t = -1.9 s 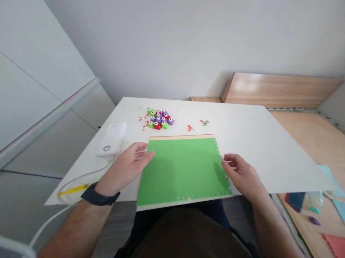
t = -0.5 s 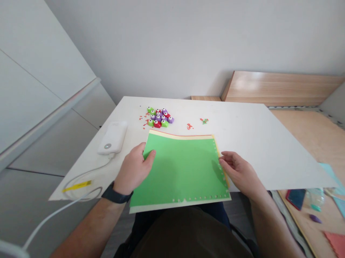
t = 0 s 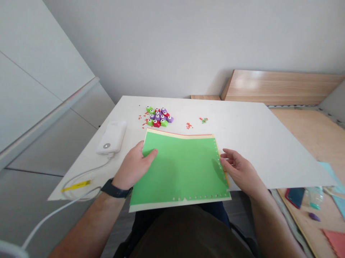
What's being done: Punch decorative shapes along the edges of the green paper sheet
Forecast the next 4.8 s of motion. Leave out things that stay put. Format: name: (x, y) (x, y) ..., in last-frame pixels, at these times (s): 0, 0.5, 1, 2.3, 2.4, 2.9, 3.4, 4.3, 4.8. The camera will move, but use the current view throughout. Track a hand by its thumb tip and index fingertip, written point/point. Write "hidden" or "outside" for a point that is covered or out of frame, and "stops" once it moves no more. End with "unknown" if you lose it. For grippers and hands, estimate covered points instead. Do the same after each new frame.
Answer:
green paper sheet with punched edges: (181, 167) (182, 162) (186, 141) (193, 156) (194, 164) (191, 156) stops
stack of pastel paper sheets: (181, 167) (182, 162) (186, 135) hidden hidden hidden hidden hidden hidden
left hand: (159, 149)/(156, 145) (159, 150)/(144, 129) (151, 142)/(144, 135) (165, 148)/(163, 141) (166, 151)/(164, 149) (163, 146)/(159, 142) (162, 145)/(156, 146) (177, 130)/(176, 127) (178, 138)/(177, 132)
right hand: (221, 158)/(222, 151) (222, 153)/(225, 145) (234, 142)/(229, 135) (231, 151)/(229, 149) (227, 155)/(226, 156) (222, 150)/(223, 142) (219, 147)/(221, 141) (216, 126)/(217, 125) (216, 132)/(215, 128)

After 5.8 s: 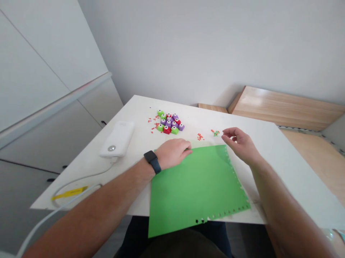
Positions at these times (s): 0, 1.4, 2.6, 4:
green paper sheet with punched edges: (197, 183) (197, 183) (198, 153) (195, 129)
small purple craft punch: (181, 127) (233, 125) (246, 130) (225, 143)
left hand: (192, 152)/(188, 154) (191, 150)/(188, 154) (183, 132)/(179, 136) (172, 124)/(171, 128)
right hand: (222, 137)/(223, 134) (232, 126)/(237, 124) (242, 129)/(249, 129) (225, 137)/(221, 144)

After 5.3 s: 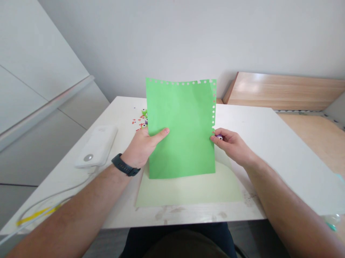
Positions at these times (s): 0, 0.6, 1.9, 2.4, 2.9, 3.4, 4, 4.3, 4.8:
green paper sheet with punched edges: (182, 130) (177, 127) (177, 127) stops
small purple craft punch: (219, 137) (217, 134) (215, 134) (215, 134) (215, 134) (213, 136) stops
left hand: (172, 129)/(171, 124) (168, 126)/(166, 120) stops
right hand: (212, 138)/(213, 140) (213, 137)/(211, 132) (212, 138)/(211, 131) (212, 138)/(212, 130) (212, 139)/(211, 130) (210, 142)/(210, 132) (209, 141)/(209, 135) stops

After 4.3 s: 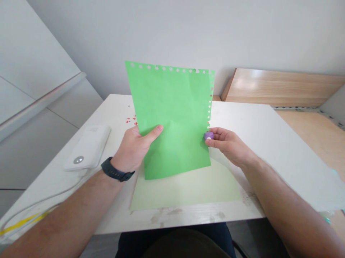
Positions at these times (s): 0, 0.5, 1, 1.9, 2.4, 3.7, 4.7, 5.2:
small purple craft punch: (209, 136) (209, 136) (209, 136) (209, 137) (210, 137) (215, 127) stops
right hand: (205, 142)/(206, 135) (206, 141)/(205, 136) (206, 141)/(206, 137) (205, 142)/(206, 138) (205, 141)/(206, 137) (213, 128)/(212, 127) (213, 129)/(212, 121) (216, 130)/(213, 121)

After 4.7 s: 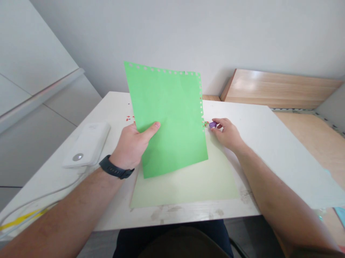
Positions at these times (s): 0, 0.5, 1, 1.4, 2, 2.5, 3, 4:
small purple craft punch: (213, 125) (212, 126) (214, 124) (213, 124) (214, 122) (218, 121) (225, 121) (220, 123)
right hand: (212, 128)/(211, 121) (215, 129)/(212, 121) (216, 129)/(212, 120) (215, 130)/(210, 121) (213, 125)/(214, 118) (221, 121)/(216, 121) (228, 115)/(222, 122) (222, 115)/(216, 122)

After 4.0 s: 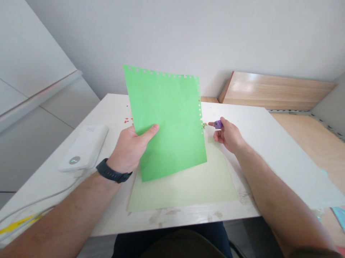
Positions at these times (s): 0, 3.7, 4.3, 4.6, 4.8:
green paper sheet with punched edges: (167, 125) (143, 101) (162, 118) (166, 121) (167, 122)
small purple craft punch: (218, 125) (246, 130) stops
small green craft punch: hidden (186, 131) (213, 131) stops
left hand: (161, 125)/(158, 118) (129, 109)/(129, 105) (151, 119)/(148, 115) (157, 122)/(155, 117) (158, 122)/(155, 117)
right hand: (220, 117)/(215, 124) (182, 135)/(187, 128) (213, 132)/(216, 128) (216, 130)/(216, 128) (217, 130)/(216, 128)

